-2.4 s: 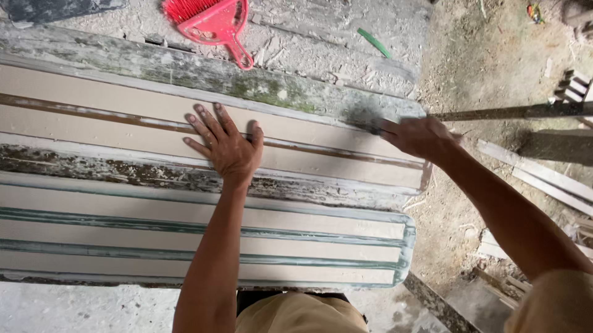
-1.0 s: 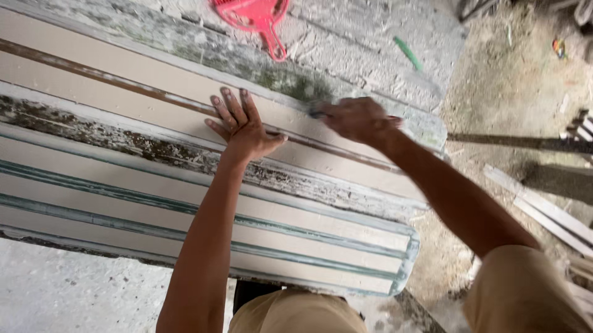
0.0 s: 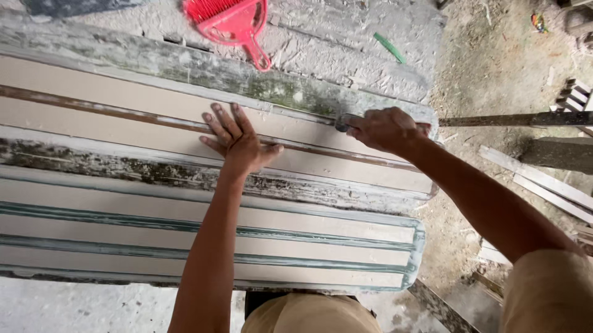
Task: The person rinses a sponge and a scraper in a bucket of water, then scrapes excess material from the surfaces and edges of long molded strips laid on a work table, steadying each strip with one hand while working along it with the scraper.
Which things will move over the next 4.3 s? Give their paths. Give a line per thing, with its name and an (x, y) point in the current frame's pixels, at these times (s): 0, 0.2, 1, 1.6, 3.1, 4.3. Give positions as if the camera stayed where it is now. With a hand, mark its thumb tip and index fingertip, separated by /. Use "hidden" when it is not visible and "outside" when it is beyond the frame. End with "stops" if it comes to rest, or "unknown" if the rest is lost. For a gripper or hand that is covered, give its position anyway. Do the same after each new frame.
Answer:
red-handled metal scraper: (380, 126) (349, 119) (363, 128) (359, 115) (412, 145) (436, 150)
left hand: (283, 151)/(230, 106) (283, 146)/(230, 101) (283, 150)/(230, 106) (282, 150)/(229, 106) (274, 153)/(219, 110) (270, 152)/(213, 109)
right hand: (352, 133)/(346, 114) (319, 127)/(309, 109) (327, 132)/(323, 117) (329, 122)/(328, 111) (389, 147)/(370, 132) (420, 151)/(395, 139)

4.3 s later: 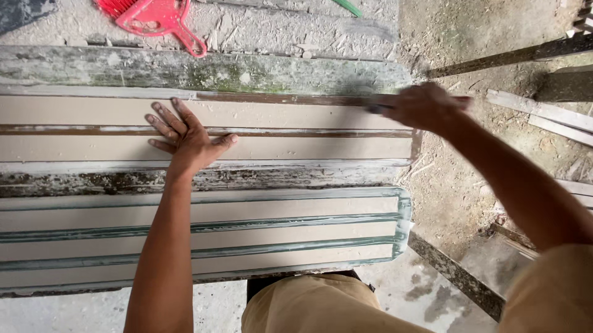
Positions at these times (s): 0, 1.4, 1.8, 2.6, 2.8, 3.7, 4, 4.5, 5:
red-handled metal scraper: (417, 105) (459, 114) (429, 134) (397, 130) (420, 132) (341, 127) (395, 130) (368, 130) (301, 121)
left hand: (238, 138)/(170, 103) (233, 142)/(166, 104) (231, 140)/(164, 101) (234, 136)/(163, 95) (234, 135)/(163, 94) (237, 131)/(172, 91) (242, 131)/(177, 91) (237, 129)/(195, 90) (188, 139)/(122, 101)
right hand: (400, 109)/(372, 101) (418, 117)/(410, 103) (402, 131)/(396, 121) (370, 140)/(363, 128) (389, 138)/(381, 128) (316, 138)/(306, 119) (359, 130)/(348, 117) (332, 135)/(330, 120) (277, 127)/(270, 114)

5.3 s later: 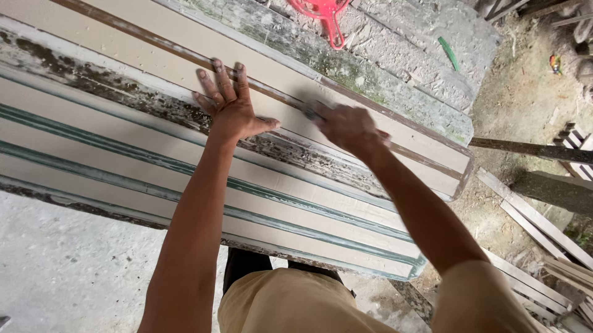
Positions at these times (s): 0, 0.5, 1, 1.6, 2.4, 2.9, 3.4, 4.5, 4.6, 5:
red-handled metal scraper: (345, 124) (341, 122) (319, 107) (363, 132) (474, 225) (449, 206) (446, 203) (470, 220) (447, 207) (456, 207)
left hand: (278, 126)/(235, 64) (279, 129)/(236, 64) (278, 130)/(235, 65) (273, 128)/(231, 64) (325, 146)/(284, 96) (316, 143)/(273, 94) stops
right hand: (318, 123)/(315, 103) (313, 121)/(310, 106) (286, 112)/(291, 101) (337, 132)/(339, 118) (450, 214)/(448, 200) (438, 201)/(421, 191) (436, 200)/(418, 189) (449, 207)/(424, 195) (432, 200)/(411, 187) (427, 199)/(419, 182)

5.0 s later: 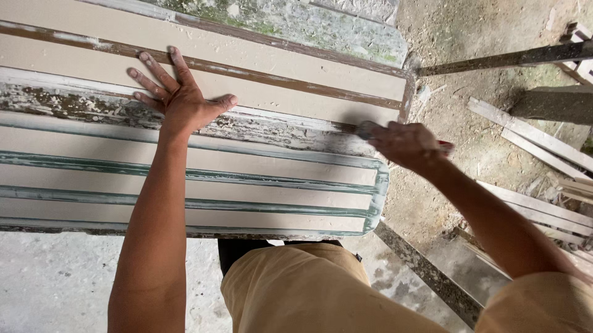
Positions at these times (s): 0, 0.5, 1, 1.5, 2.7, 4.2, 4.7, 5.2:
red-handled metal scraper: (404, 139) (393, 142) (386, 143) (376, 139) (340, 144) (269, 149) (253, 144) (238, 139)
left hand: (233, 104)/(167, 57) (234, 109)/(169, 51) (237, 113)/(172, 52) (236, 111)/(176, 52) (161, 86)/(91, 42) (164, 123)/(104, 60) (134, 119)/(84, 53) (78, 98)/(0, 30)
right hand: (370, 137)/(358, 120) (362, 141)/(353, 125) (358, 139)/(345, 125) (358, 138)/(335, 128) (314, 141)/(302, 122) (269, 147)/(230, 127) (239, 139)/(212, 119) (227, 133)/(182, 108)

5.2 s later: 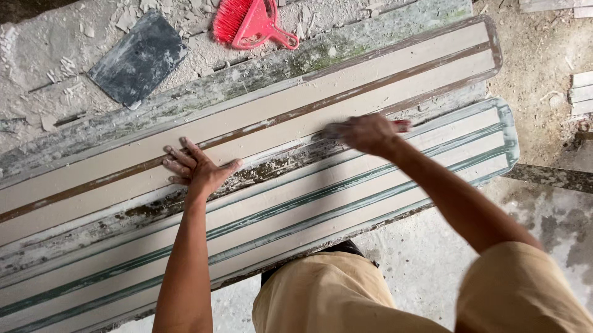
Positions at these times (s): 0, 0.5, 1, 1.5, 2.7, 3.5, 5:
red-handled metal scraper: (367, 129) (339, 139) (314, 140) (318, 138) (265, 158) (279, 154) (258, 175)
left hand: (240, 161)/(182, 142) (242, 164)/(184, 142) (244, 162)/(186, 139) (236, 159)/(193, 136) (166, 160)/(123, 164) (162, 158)/(130, 161) (155, 164)/(126, 167)
right hand: (355, 129)/(316, 128) (324, 143)/(299, 137) (303, 145)/(280, 143) (309, 147)/(289, 142) (244, 165)/(230, 159) (259, 162)/(245, 157) (239, 181)/(217, 167)

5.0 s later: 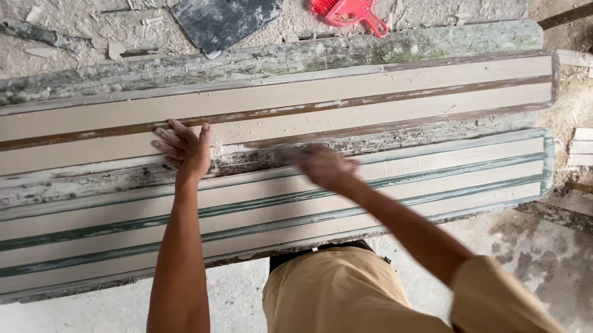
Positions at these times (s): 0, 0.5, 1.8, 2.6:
red-handled metal scraper: (313, 159) (296, 147) (450, 87) (420, 43)
left hand: (207, 125)/(170, 122) (211, 123)/(170, 120) (256, 95)/(216, 87) (254, 93)/(216, 88)
right hand: (293, 160)/(273, 142) (286, 155)/(261, 141) (421, 85)/(420, 69) (386, 53)/(392, 56)

